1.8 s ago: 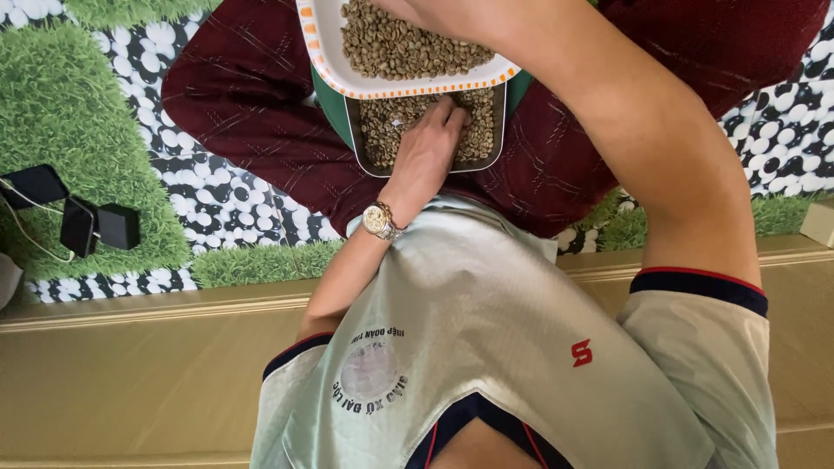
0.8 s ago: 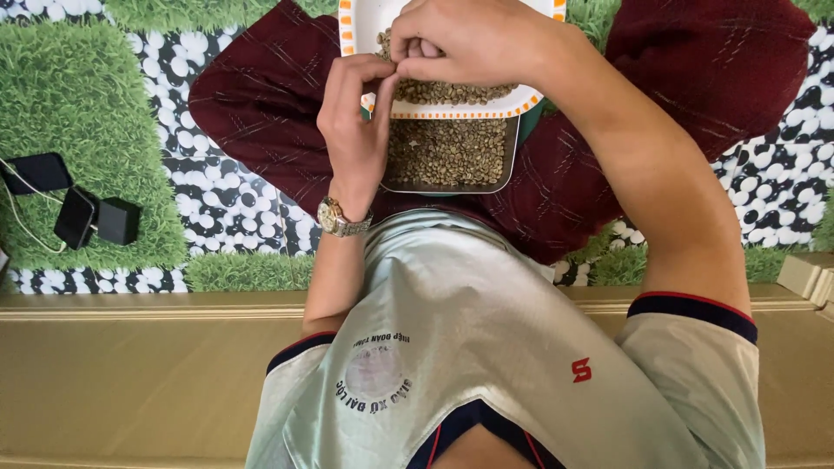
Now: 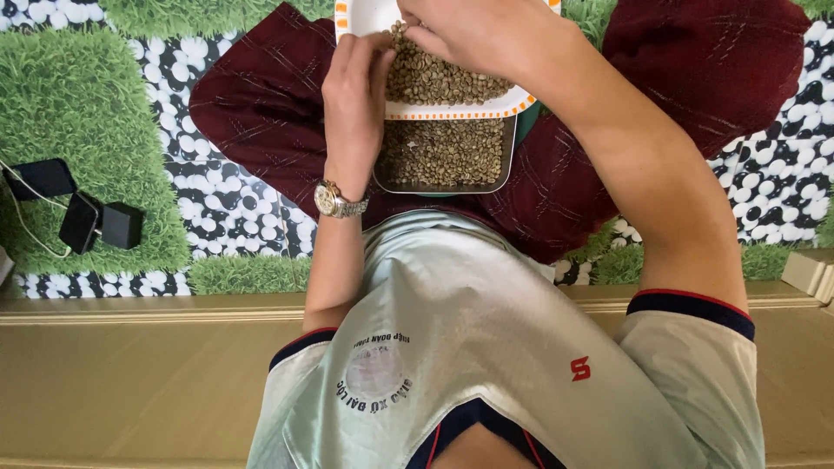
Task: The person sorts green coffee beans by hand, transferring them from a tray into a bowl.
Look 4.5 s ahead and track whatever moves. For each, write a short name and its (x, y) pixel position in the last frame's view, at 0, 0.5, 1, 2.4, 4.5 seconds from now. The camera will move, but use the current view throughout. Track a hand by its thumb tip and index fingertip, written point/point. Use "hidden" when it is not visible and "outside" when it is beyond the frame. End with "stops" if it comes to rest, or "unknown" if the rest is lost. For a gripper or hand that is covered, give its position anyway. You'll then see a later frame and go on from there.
pinch of green coffee beans: (390, 46) (420, 95) (441, 129) (390, 71) (424, 131)
left hand: (392, 54)/(388, 41) (406, 84)/(390, 74) (447, 151)/(442, 138) (395, 77)/(387, 70) (442, 153)/(430, 141)

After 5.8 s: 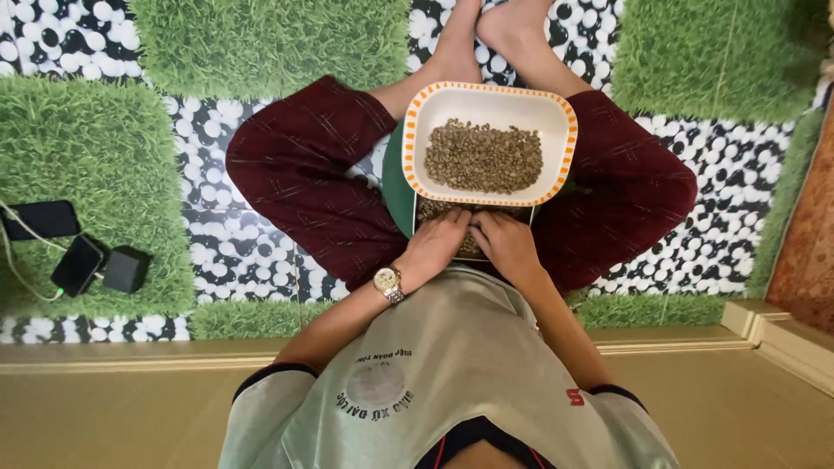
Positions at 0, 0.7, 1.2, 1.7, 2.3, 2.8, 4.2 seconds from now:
right hand: (475, 228)/(477, 221) (476, 240)/(478, 234) (472, 236)/(476, 232) (471, 234)/(474, 233) (482, 231)/(483, 227) (495, 177)/(501, 178) (469, 227)/(467, 228)

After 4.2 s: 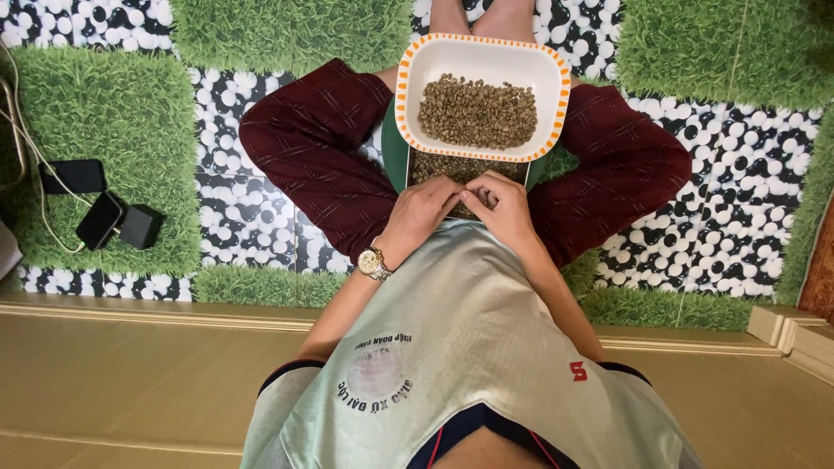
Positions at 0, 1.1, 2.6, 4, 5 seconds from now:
pinch of green coffee beans: (457, 191) (446, 113) (440, 176) (430, 193) (442, 183)
left hand: (460, 191)/(460, 192) (442, 128)/(449, 104) (440, 193)/(442, 185) (433, 207)/(430, 194) (436, 187)/(439, 191)
right hand: (467, 189)/(465, 191) (497, 163)/(505, 157) (457, 183)/(454, 177) (459, 190)/(458, 179) (456, 193)/(456, 186)

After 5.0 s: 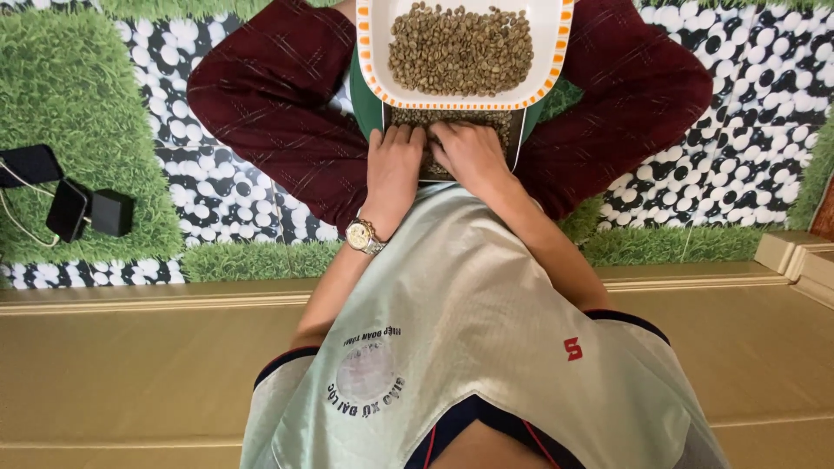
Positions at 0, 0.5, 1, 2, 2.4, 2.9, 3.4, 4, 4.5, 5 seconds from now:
pinch of green coffee beans: (420, 132) (422, 139) (449, 57) (442, 120) (440, 117) (439, 114) (437, 114) (432, 108) (432, 117) (429, 133)
left hand: (413, 136)/(417, 141) (425, 143)/(419, 147) (451, 70)/(447, 48) (452, 140)/(445, 131) (449, 137)/(445, 131) (439, 135)/(444, 126) (438, 136)/(443, 128) (431, 133)/(435, 121) (431, 136)/(433, 128) (430, 143)/(430, 139)
right hand: (438, 141)/(437, 132) (439, 136)/(437, 131) (492, 76)/(500, 64) (475, 134)/(477, 114) (473, 123)/(478, 120) (464, 125)/(469, 125) (460, 129)/(462, 126) (448, 129)/(452, 124) (472, 103)/(480, 99) (456, 95)/(462, 94)

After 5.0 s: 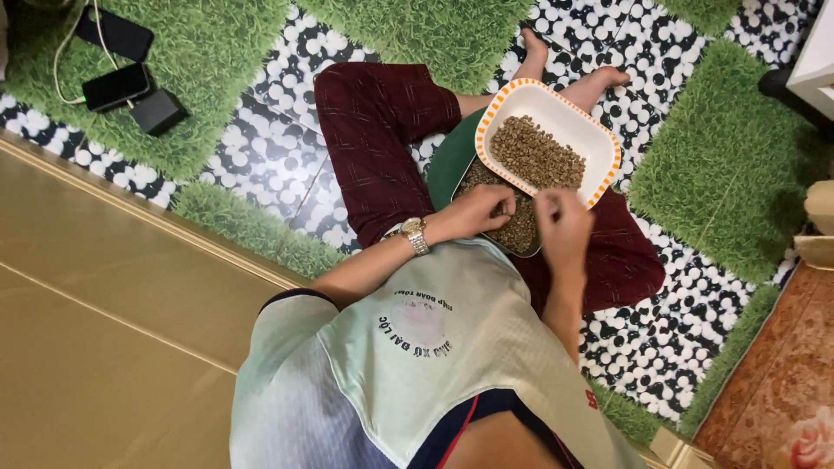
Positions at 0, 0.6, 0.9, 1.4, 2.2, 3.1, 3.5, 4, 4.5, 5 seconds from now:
pinch of green coffee beans: (508, 208) (537, 188) (559, 148) (501, 200) (495, 203) (493, 204) (494, 204) (492, 202) (498, 209) (530, 214)
left hand: (503, 216)/(508, 212) (534, 200)/(527, 197) (553, 164)/(550, 155) (502, 212)/(495, 203) (484, 213)/(494, 209) (482, 213)/(493, 213) (491, 214)/(493, 211) (491, 214)/(492, 210) (494, 217)/(503, 209) (527, 218)/(533, 212)
right hand: (538, 196)/(542, 198) (540, 198)/(530, 209) (575, 178)/(569, 185) (538, 197)/(540, 195) (495, 223)/(501, 219) (494, 220)/(499, 220) (498, 216)/(499, 215) (500, 218)/(499, 214) (515, 225)/(512, 217) (575, 209)/(591, 195)

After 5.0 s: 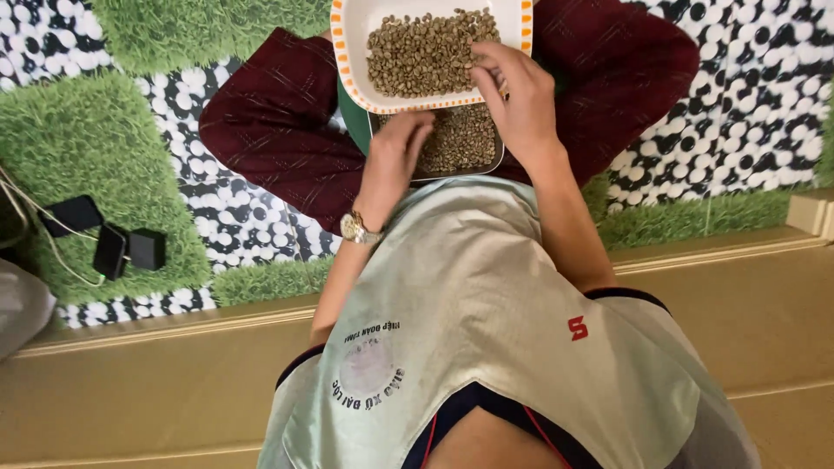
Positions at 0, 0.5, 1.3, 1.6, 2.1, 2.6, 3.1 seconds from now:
pinch of green coffee beans: (429, 122) (428, 31) (466, 121) (465, 121) (464, 122) (456, 127) (434, 136)
left hand: (428, 129)/(430, 117) (437, 41)/(429, 26) (470, 141)/(467, 120) (469, 139)/(466, 125) (465, 136)/(464, 128) (461, 144)/(459, 143) (441, 145)/(439, 141)
right hand: (473, 75)/(473, 48) (488, 126)/(488, 121) (499, 142)/(502, 129) (495, 140)/(498, 127) (479, 126)/(480, 118) (474, 128)/(484, 135) (463, 134)/(473, 137)

